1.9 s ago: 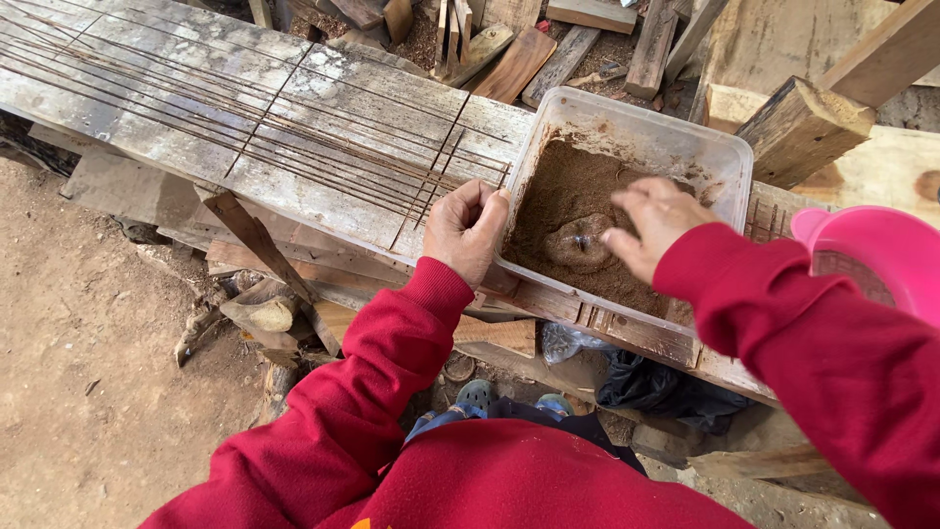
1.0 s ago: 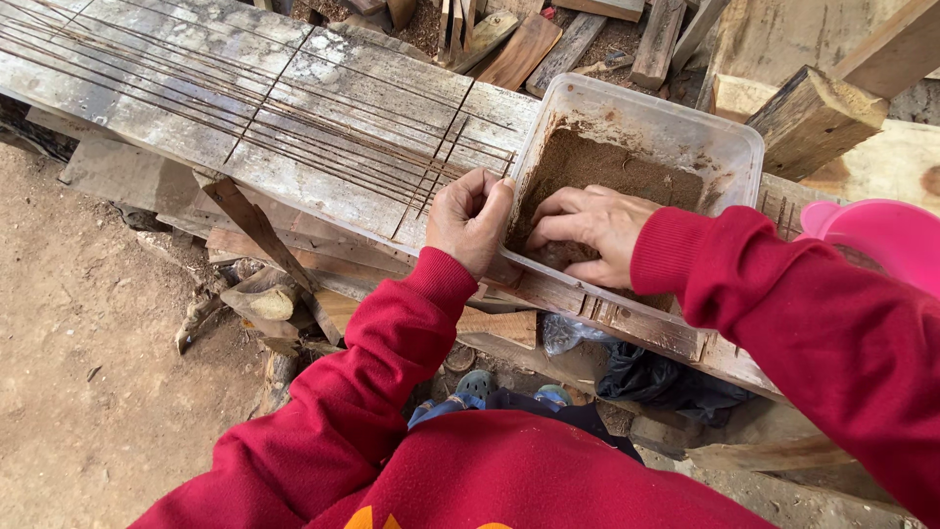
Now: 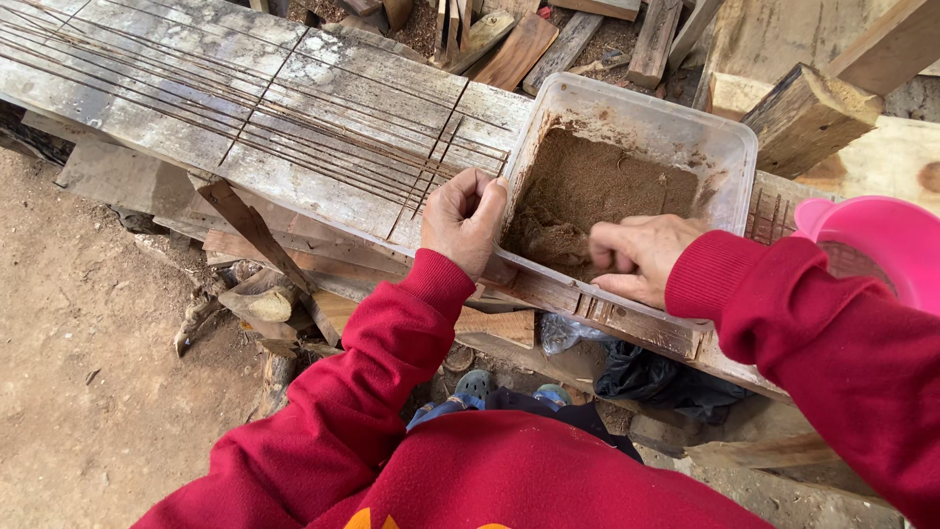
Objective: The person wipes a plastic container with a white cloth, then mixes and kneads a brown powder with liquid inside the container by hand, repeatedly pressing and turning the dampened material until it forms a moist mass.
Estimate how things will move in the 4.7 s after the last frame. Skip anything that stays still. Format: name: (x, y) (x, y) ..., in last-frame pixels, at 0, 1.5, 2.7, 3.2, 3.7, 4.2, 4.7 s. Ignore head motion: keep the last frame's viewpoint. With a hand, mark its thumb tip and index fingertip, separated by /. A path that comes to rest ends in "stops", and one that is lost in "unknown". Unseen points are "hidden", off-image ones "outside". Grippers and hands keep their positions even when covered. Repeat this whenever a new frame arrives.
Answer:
lump of moist brown dough: (555, 242) (555, 242) (582, 202) (582, 204) (591, 214) (584, 218) (543, 222)
right hand: (598, 284)/(604, 258) (607, 251)/(556, 247) (611, 244)/(572, 208) (602, 195)/(579, 135) (606, 224)/(595, 195) (600, 198)/(616, 164) (572, 210)/(568, 181)

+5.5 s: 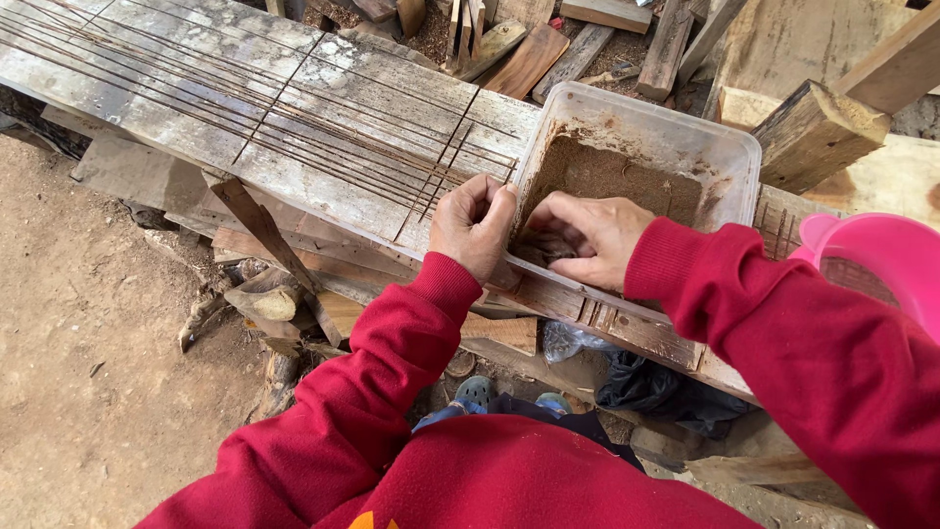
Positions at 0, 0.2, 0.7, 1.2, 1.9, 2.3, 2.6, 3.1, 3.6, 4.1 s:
lump of moist brown dough: (549, 244) (565, 224) (558, 214) (563, 215) (559, 252) (551, 210) (551, 210) (551, 210) (550, 218) (555, 222)
right hand: (555, 268)/(542, 231) (574, 235)/(566, 206) (616, 232)/(571, 205) (589, 233)/(597, 195) (566, 276)/(541, 243) (631, 199)/(622, 187) (605, 295)/(565, 274) (576, 171)/(573, 152) (546, 221)/(543, 186) (569, 211)/(564, 192)

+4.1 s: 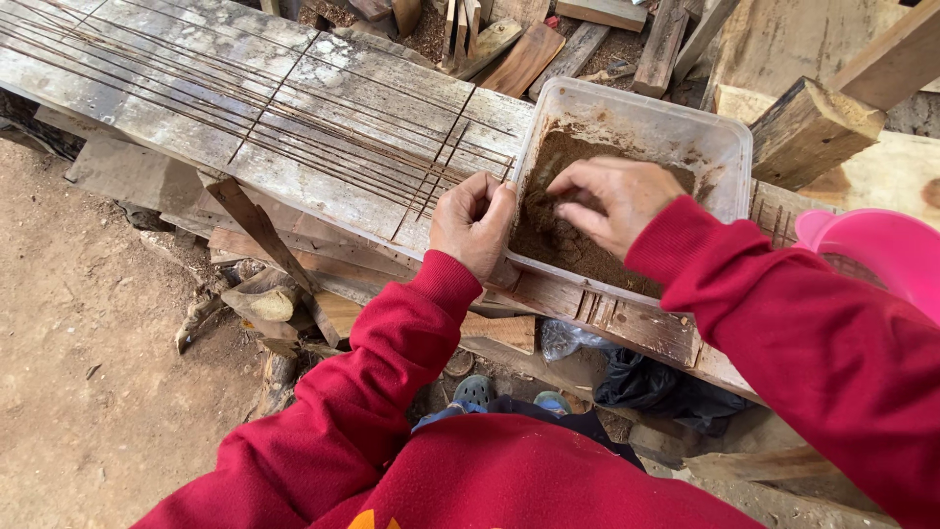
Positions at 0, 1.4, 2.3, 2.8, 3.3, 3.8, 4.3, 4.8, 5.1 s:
lump of moist brown dough: (552, 220) (569, 227) (563, 219) (554, 230) (549, 236) (547, 239) (551, 241) (556, 244) (577, 193)
right hand: (566, 209)/(561, 190) (600, 245)/(571, 202) (581, 212)/(579, 191) (560, 209)/(558, 202) (550, 252)/(553, 215) (575, 232)/(548, 217) (549, 258)/(538, 218) (576, 273)/(529, 230) (576, 224)/(555, 191)

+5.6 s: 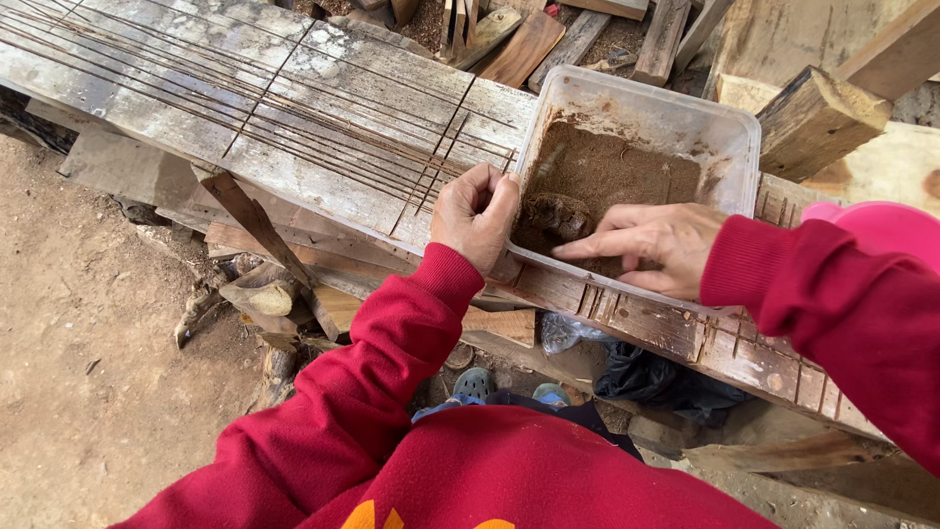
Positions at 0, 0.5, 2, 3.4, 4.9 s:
lump of moist brown dough: (558, 216) (558, 216) (543, 225) (567, 230) (604, 210)
right hand: (616, 288)/(564, 256) (646, 292)/(619, 284) (549, 237)/(550, 203) (570, 240)/(567, 205) (655, 237)/(611, 221)

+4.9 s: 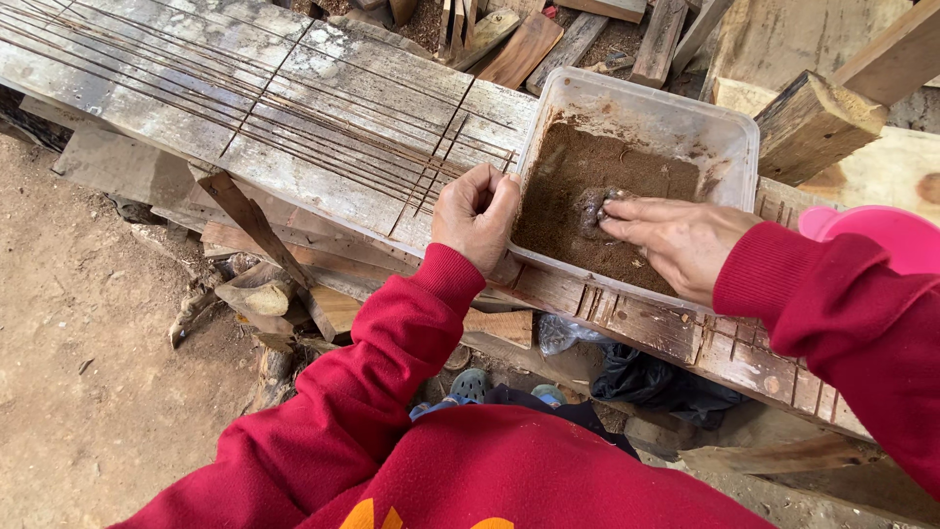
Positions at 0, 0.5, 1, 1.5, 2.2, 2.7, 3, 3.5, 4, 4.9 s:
lump of moist brown dough: (602, 212) (607, 212) (586, 224) (567, 236) (592, 213) (592, 213) (592, 213) (585, 213) (591, 216) (579, 217)
right hand: (653, 239)/(609, 224) (657, 175)/(650, 176) (583, 218)/(577, 202) (574, 242)/(533, 243) (676, 301)/(635, 285) (669, 301)/(639, 289) (623, 217)/(617, 214) (637, 236)/(591, 220) (634, 232)/(587, 214) (637, 216)/(595, 201)

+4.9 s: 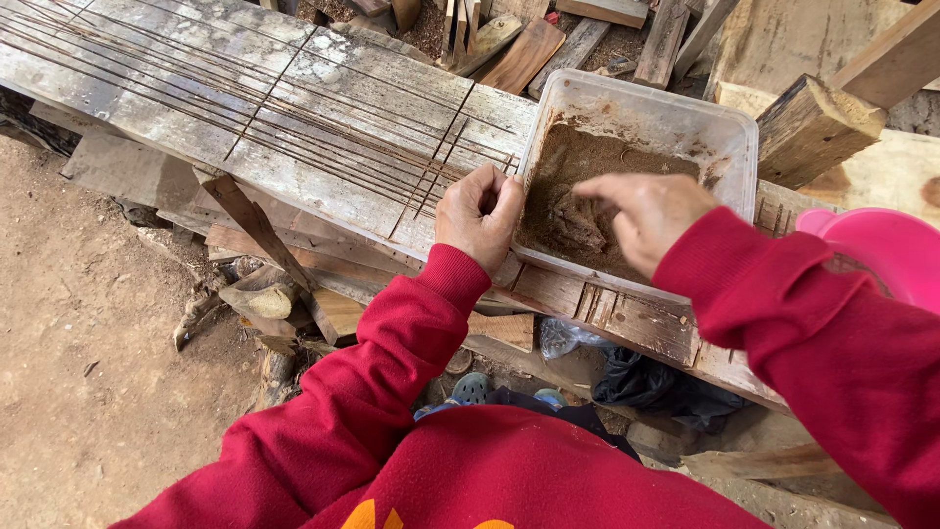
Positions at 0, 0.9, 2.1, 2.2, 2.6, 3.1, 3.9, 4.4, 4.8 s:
lump of moist brown dough: (579, 220) (583, 232) (606, 188) (593, 178) (571, 205) (595, 166) (571, 195) (561, 211) (566, 188)
right hand: (636, 219)/(595, 204) (588, 235)/(576, 195) (599, 207)/(603, 170) (607, 195)/(599, 161) (568, 228)/(551, 170) (594, 185)/(588, 162) (617, 226)/(617, 224) (593, 201)/(550, 192) (560, 198)/(555, 160)

